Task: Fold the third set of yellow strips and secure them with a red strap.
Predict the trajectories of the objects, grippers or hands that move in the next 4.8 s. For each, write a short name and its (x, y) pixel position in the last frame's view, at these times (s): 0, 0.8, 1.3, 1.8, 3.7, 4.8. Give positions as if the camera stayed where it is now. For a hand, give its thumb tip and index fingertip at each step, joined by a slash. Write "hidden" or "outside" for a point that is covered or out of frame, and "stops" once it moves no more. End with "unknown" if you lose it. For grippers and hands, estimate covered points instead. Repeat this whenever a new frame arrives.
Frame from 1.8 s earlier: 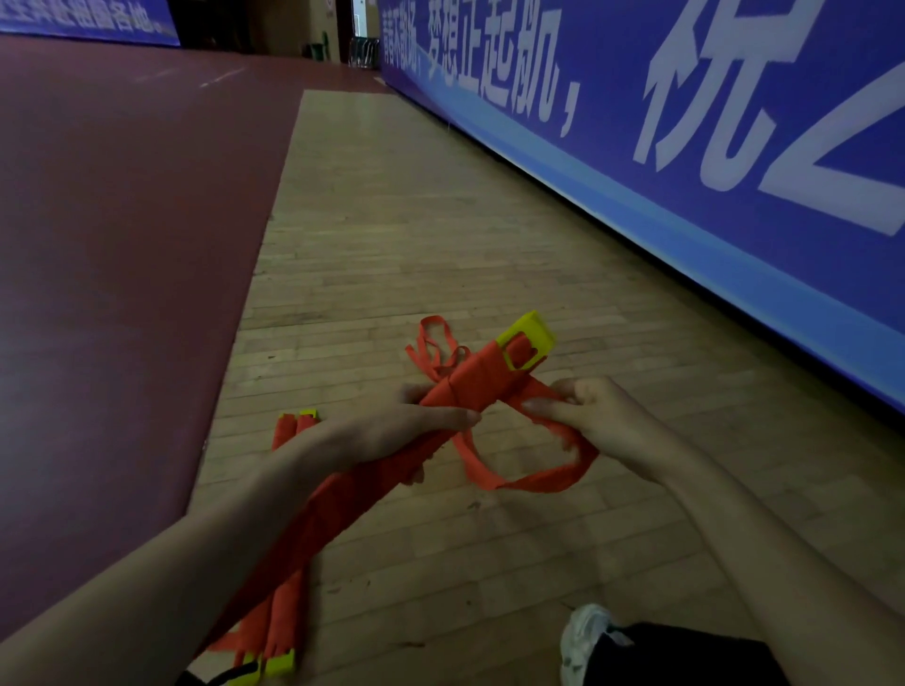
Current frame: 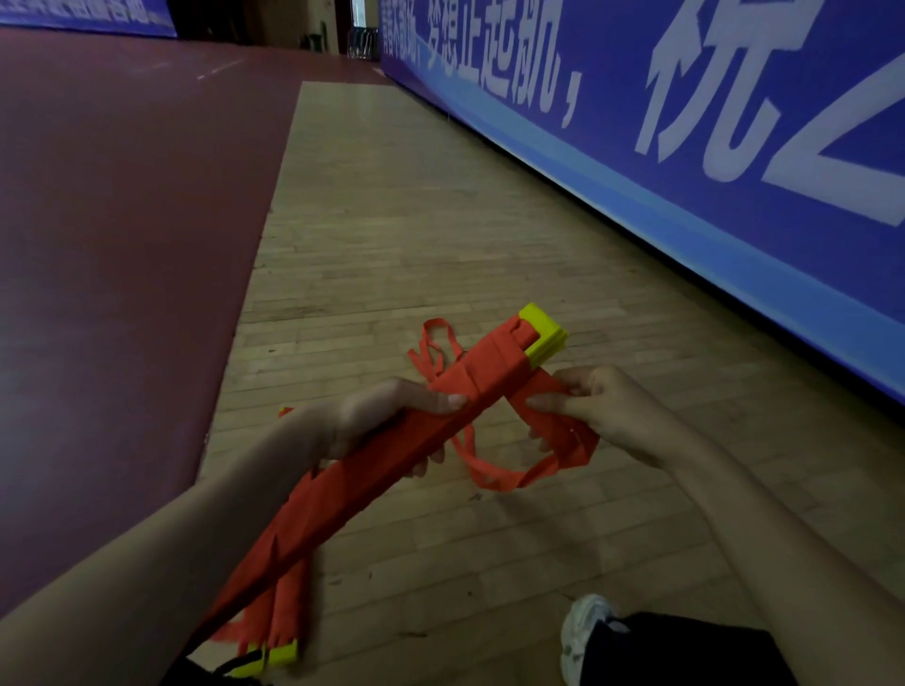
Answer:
red-wrapped bundle of yellow strips: (385, 455) (414, 422) (404, 465) (398, 451) (408, 435) (459, 427)
left hand: (459, 404)/(447, 428) (492, 392)/(463, 366) unknown
right hand: (526, 403)/(525, 406) (500, 338)/(510, 399) (505, 349)/(512, 382) (518, 402)/(527, 407) (531, 393)/(513, 404) (518, 351)/(522, 394)

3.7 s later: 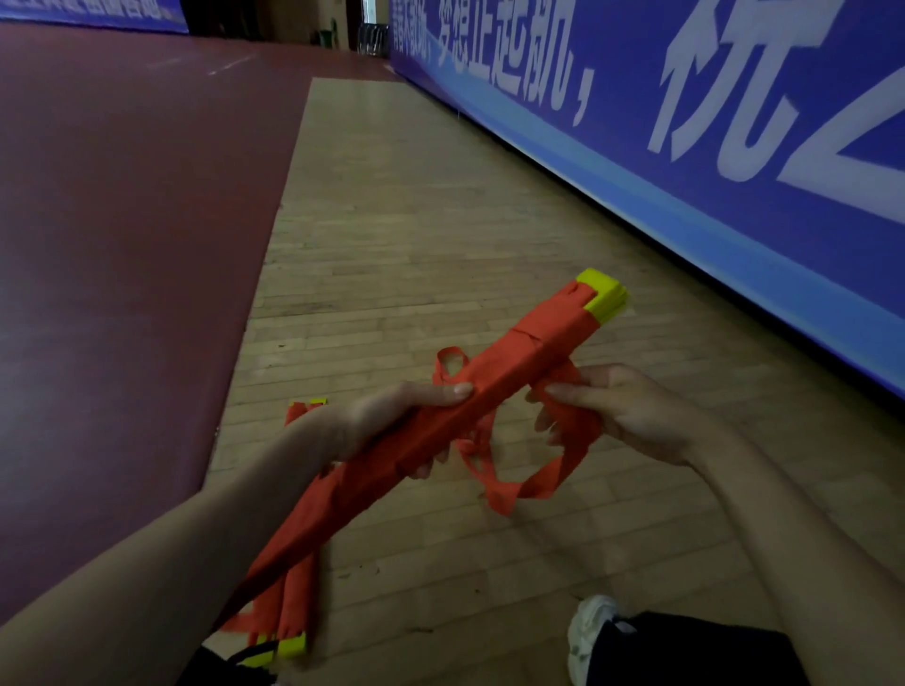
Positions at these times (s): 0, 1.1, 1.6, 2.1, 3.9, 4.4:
red-wrapped bundle of yellow strips: (421, 431) (473, 425) (431, 433) (424, 426) (429, 423) (432, 421)
left hand: (606, 352)/(591, 346) (511, 430)/(472, 419) (475, 404)/(469, 441) (478, 394)/(471, 432) (476, 382)/(466, 425) (482, 381)/(473, 414)
right hand: (547, 392)/(528, 403) (534, 350)/(537, 393) (544, 332)/(553, 376) (544, 355)/(537, 380) (526, 392)/(515, 410) (519, 391)/(547, 397)

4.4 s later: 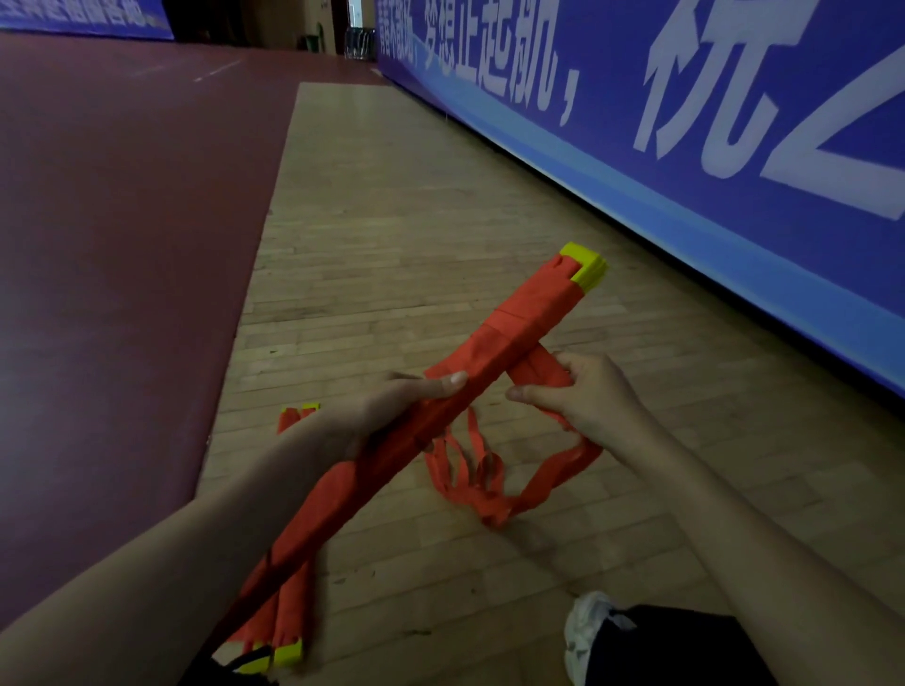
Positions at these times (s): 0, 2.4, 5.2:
red-wrapped bundle of yellow strips: (419, 421) (446, 413) (458, 389)
long red strap: (552, 474) (555, 468) (584, 490)
left hand: (467, 380)/(460, 413) (492, 378)/(475, 400) (487, 371)/(489, 397)
right hand: (505, 390)/(533, 395) (513, 363)/(557, 380) (562, 353)/(567, 364)

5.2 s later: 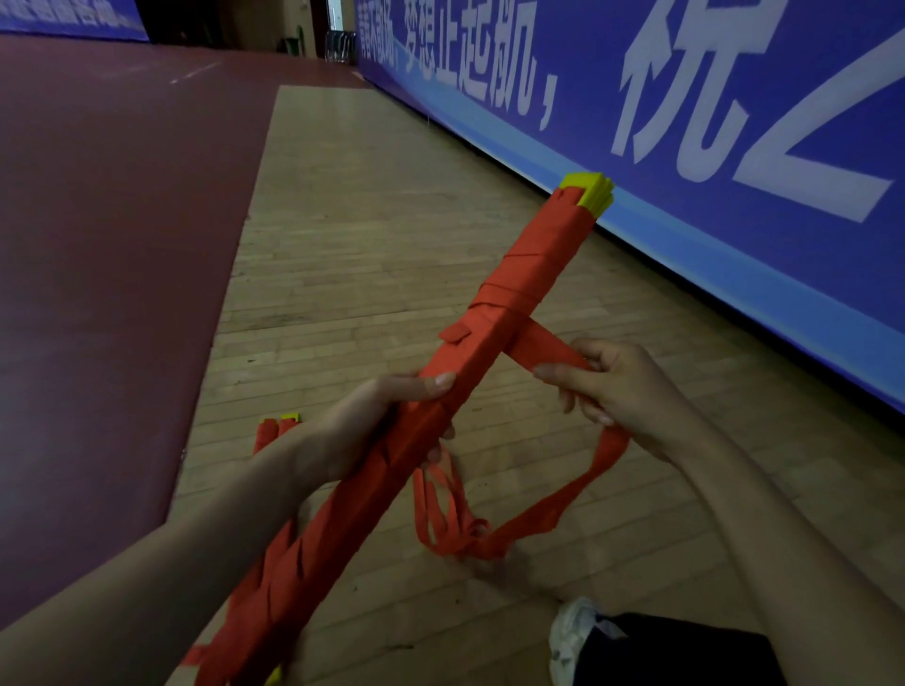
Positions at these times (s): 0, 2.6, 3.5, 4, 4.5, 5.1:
red-wrapped bundle of yellow strips: (430, 403) (455, 405) (461, 417) (453, 406) (446, 397) (473, 398)
long red strap: (559, 504) (537, 491) (527, 500) (525, 494) (549, 491) (541, 500)
left hand: (458, 385)/(462, 410) (480, 409)/(473, 397) (483, 385)/(519, 446) unknown
right hand: (535, 364)/(541, 375) (499, 359)/(531, 383) (524, 310)/(527, 349) (534, 356)/(512, 380) (524, 372)/(528, 377) (508, 335)/(550, 397)

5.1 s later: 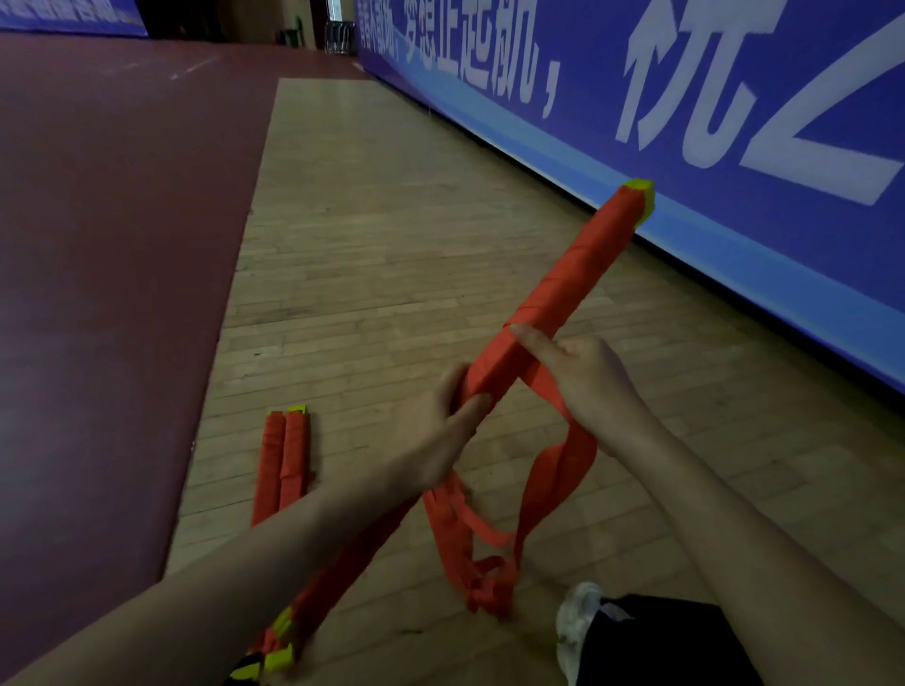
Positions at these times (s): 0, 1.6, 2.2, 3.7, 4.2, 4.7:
red-wrapped bundle of yellow strips: (478, 385) (467, 372) (474, 385) hidden (471, 362) (486, 369)
long red strap: (546, 484) (558, 482) (580, 486) (558, 478) (547, 479) (545, 479)
left hand: (485, 390)/(490, 377) (464, 384)/(481, 412) (482, 398)/(482, 390) unknown
right hand: (512, 322)/(554, 382) (534, 379)/(535, 394) (525, 366)/(534, 370) (542, 335)/(522, 372) (527, 370)/(530, 375) (495, 352)/(531, 365)

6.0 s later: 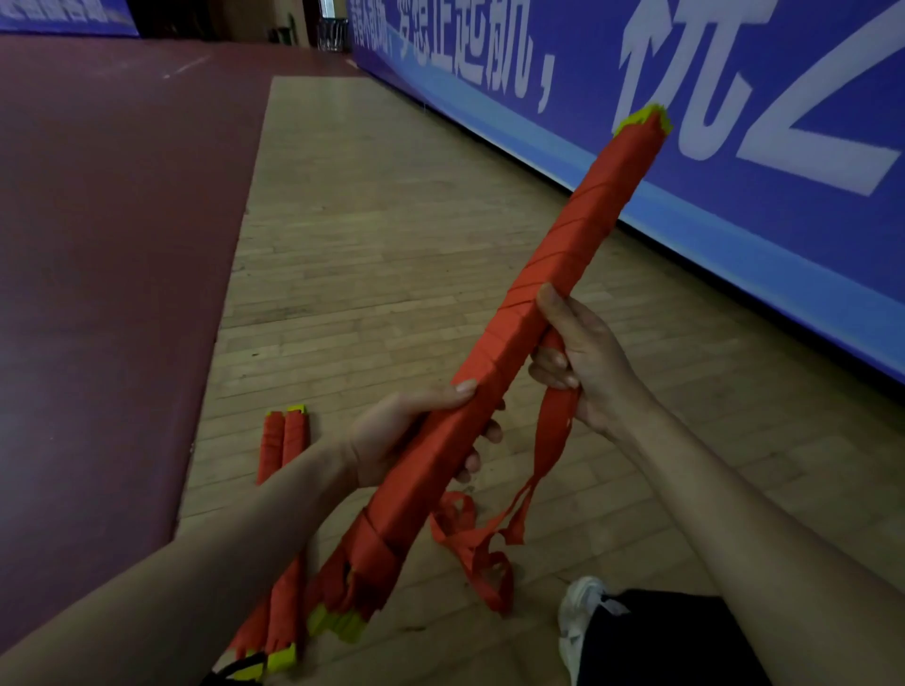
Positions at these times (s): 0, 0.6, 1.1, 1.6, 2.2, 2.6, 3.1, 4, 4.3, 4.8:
red-wrapped bundle of yellow strips: (498, 356) (483, 360) (467, 358) (482, 364) (497, 368) (495, 369) (497, 368) (480, 365) (471, 364) (503, 361)
long red strap: (543, 460) (560, 459) (544, 465) (545, 469) (534, 466) (534, 465) (542, 467) (568, 480) (584, 487) (554, 491)
left hand: (487, 396)/(506, 413) (493, 390)/(482, 394) (481, 385)/(476, 378) (481, 396)/(474, 377) (502, 400)/(476, 353) (496, 389)/(486, 396) (478, 380)/(501, 388) (464, 410)/(475, 354) (467, 411)/(468, 364) (475, 425)/(466, 351)
right hand: (540, 289)/(534, 316) (538, 325)/(519, 352) (521, 359)/(526, 357) (493, 330)/(517, 362) (508, 319)/(506, 356) (513, 318)/(508, 348) (534, 305)/(530, 343) (538, 394)/(539, 392) (521, 367)/(531, 386) (504, 328)/(530, 378)

